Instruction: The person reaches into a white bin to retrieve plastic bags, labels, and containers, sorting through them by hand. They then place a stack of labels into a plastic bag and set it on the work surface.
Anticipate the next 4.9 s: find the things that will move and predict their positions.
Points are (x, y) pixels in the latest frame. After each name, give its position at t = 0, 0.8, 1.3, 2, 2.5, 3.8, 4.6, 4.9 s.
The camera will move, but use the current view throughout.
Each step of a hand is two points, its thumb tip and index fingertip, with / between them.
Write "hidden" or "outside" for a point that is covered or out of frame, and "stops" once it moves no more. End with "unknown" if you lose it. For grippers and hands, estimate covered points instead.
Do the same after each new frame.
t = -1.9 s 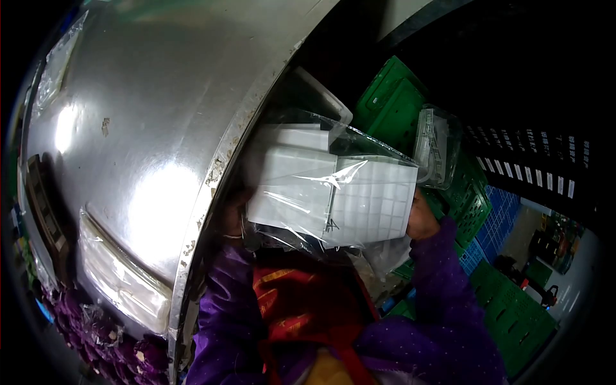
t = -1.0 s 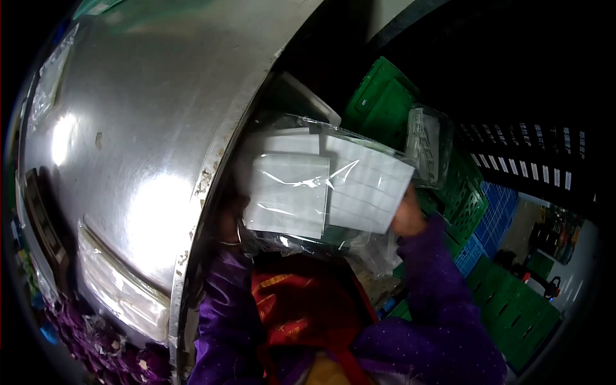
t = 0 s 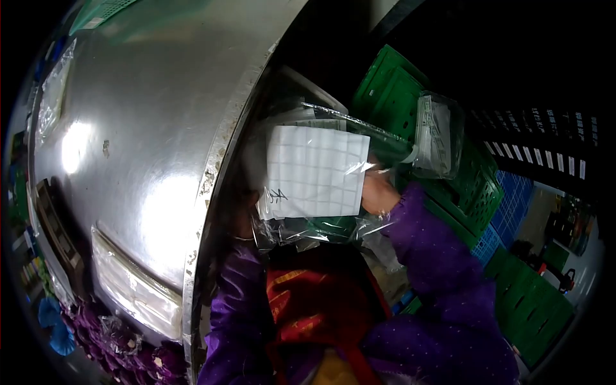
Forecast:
folded sheet of green labels with white backing: (316, 173) (312, 172) (384, 166) (336, 172) (370, 177) (358, 172) (344, 177) (342, 175)
clear plastic bag of white label sheets: (306, 173) (294, 175) (290, 148) (268, 140) stops
left hand: (254, 198)/(254, 184) (271, 197)/(267, 178) (231, 177)/(234, 171) (353, 213)/(324, 164) (314, 205)/(319, 177) (289, 191)/(285, 177) (277, 186)/(277, 175) (276, 184)/(275, 172)
right hand: (346, 172)/(336, 155) (335, 164)/(333, 151) (412, 161)/(403, 146) (355, 208)/(371, 205) (422, 161)/(426, 162) (421, 150)/(423, 152) (406, 141)/(401, 144) (402, 148)/(393, 149)

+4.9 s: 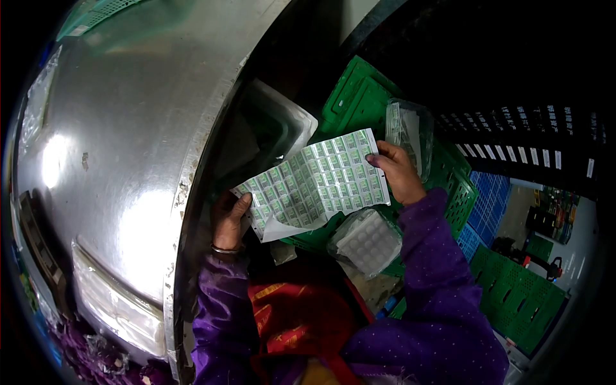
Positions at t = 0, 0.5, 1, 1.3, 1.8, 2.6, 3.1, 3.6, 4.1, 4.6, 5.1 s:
folded sheet of green labels with white backing: (313, 185) (309, 183) (306, 184) (306, 183) (300, 186) (290, 201) (328, 191) (371, 162) (275, 180) (372, 164) (350, 186)
left hand: (249, 196)/(247, 184) (248, 198)/(245, 186) (244, 200)/(242, 188) (243, 200)/(239, 187) (258, 216)/(246, 189) (272, 224)/(267, 210) (331, 240)/(326, 209) (295, 241)/(281, 214) (245, 209)/(244, 198) (271, 183)/(255, 162) (269, 165)/(261, 161)
right hand: (371, 155)/(362, 156) (372, 170)/(363, 164) (373, 178)/(367, 170) (374, 186)/(366, 167) (360, 185)/(355, 174) (313, 245)/(298, 230) (339, 218)/(331, 198) (409, 169)/(386, 155) (328, 181)/(304, 169) (389, 173)/(386, 165) (370, 183)/(365, 177)

